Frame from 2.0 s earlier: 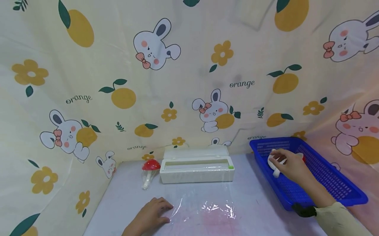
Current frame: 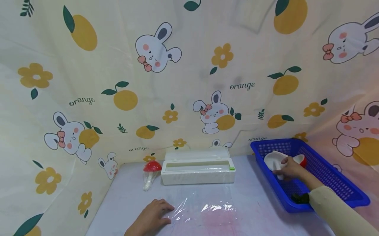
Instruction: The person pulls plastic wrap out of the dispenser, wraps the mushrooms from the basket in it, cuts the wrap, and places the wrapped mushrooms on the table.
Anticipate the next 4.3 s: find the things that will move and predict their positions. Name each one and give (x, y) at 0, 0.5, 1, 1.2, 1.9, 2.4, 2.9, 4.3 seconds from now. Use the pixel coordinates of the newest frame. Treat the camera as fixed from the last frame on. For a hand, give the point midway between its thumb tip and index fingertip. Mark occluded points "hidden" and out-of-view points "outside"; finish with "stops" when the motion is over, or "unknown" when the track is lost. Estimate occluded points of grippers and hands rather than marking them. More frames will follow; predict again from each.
red-capped toy mushroom: (276, 163) (275, 162) (275, 152) (275, 146) (254, 143) (229, 154) (209, 178) (193, 201)
right hand: (281, 168) (281, 165) (283, 155) (281, 150) (263, 148) (242, 159) (223, 182) (208, 200)

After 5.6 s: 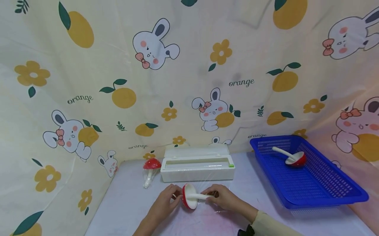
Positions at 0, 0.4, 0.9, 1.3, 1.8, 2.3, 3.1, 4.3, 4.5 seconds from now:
red-capped toy mushroom: (193, 196) (194, 195) (194, 194) (194, 193) (195, 191) (195, 189) (194, 186) (193, 175) (192, 174)
clear plastic wrap sheet: (204, 210) (204, 207) (209, 204) (212, 201) (208, 194) (203, 192) (202, 187) (203, 177) (203, 176)
left hand: (186, 194) (188, 193) (189, 191) (190, 190) (191, 187) (191, 186) (190, 186) (193, 176) (192, 175)
right hand: (207, 197) (210, 194) (231, 214) (232, 213) (222, 184) (214, 184) (212, 188) (210, 182) (211, 181)

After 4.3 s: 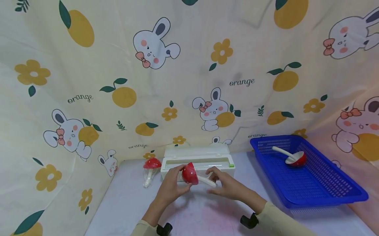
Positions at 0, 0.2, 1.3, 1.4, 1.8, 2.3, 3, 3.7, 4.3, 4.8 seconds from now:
red-capped toy mushroom: (193, 175) (193, 174) (191, 159) (191, 158) (191, 151) (190, 145) (191, 141) (191, 160) (193, 183) (194, 191)
clear plastic wrap sheet: (204, 177) (203, 176) (202, 164) (202, 163) (202, 158) (202, 154) (202, 152) (202, 165) (204, 180) (205, 184)
left hand: (193, 176) (193, 174) (190, 160) (189, 159) (189, 154) (188, 147) (188, 144) (188, 162) (192, 181) (193, 190)
right hand: (210, 182) (211, 181) (210, 161) (210, 160) (210, 154) (210, 148) (210, 145) (211, 164) (213, 188) (212, 197)

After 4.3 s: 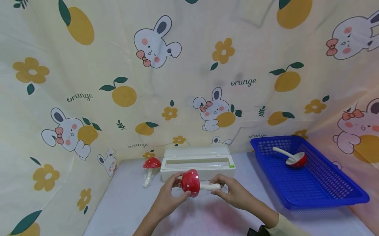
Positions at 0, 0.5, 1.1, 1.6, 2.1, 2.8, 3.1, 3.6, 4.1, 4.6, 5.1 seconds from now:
red-capped toy mushroom: (194, 184) (194, 192) (194, 191) (194, 187) (194, 183) (194, 176) (194, 173) (194, 170) (194, 166) (193, 161) (191, 156)
clear plastic wrap sheet: (204, 181) (206, 185) (205, 186) (203, 185) (203, 182) (203, 175) (203, 173) (203, 171) (202, 170) (201, 164) (200, 160)
left hand: (192, 182) (193, 190) (194, 186) (194, 181) (194, 177) (190, 174) (192, 173) (193, 169) (193, 166) (191, 161) (189, 156)
right hand: (214, 189) (213, 197) (212, 197) (210, 193) (210, 186) (211, 176) (211, 174) (210, 174) (213, 172) (212, 165) (211, 158)

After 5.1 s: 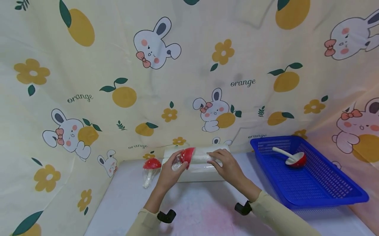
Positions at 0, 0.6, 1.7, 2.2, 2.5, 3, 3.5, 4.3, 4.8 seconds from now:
red-capped toy mushroom: (191, 157) (191, 154) (191, 166) (195, 185) (196, 190) (196, 190) (197, 191) (202, 192) (205, 186)
clear plastic wrap sheet: (200, 160) (200, 157) (201, 169) (203, 183) (205, 187) (204, 188) (205, 188) (214, 187) (214, 187)
left hand: (189, 156) (188, 154) (189, 169) (193, 185) (192, 191) (195, 190) (195, 189) (196, 181) (210, 172)
right hand: (211, 159) (211, 155) (213, 171) (215, 193) (215, 197) (212, 196) (215, 193) (231, 162) (229, 163)

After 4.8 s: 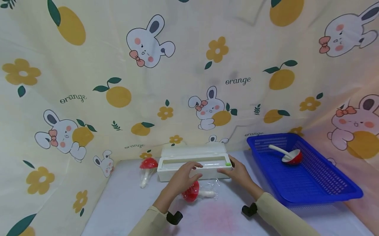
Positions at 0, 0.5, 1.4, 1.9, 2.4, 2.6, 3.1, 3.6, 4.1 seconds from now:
green slide cutter: (229, 164) (229, 164) (229, 164) (230, 164) (227, 164) (225, 164) (222, 165) stops
left hand: (206, 171) (224, 165) (231, 163) (231, 164) (229, 164) (227, 165) (223, 165) stops

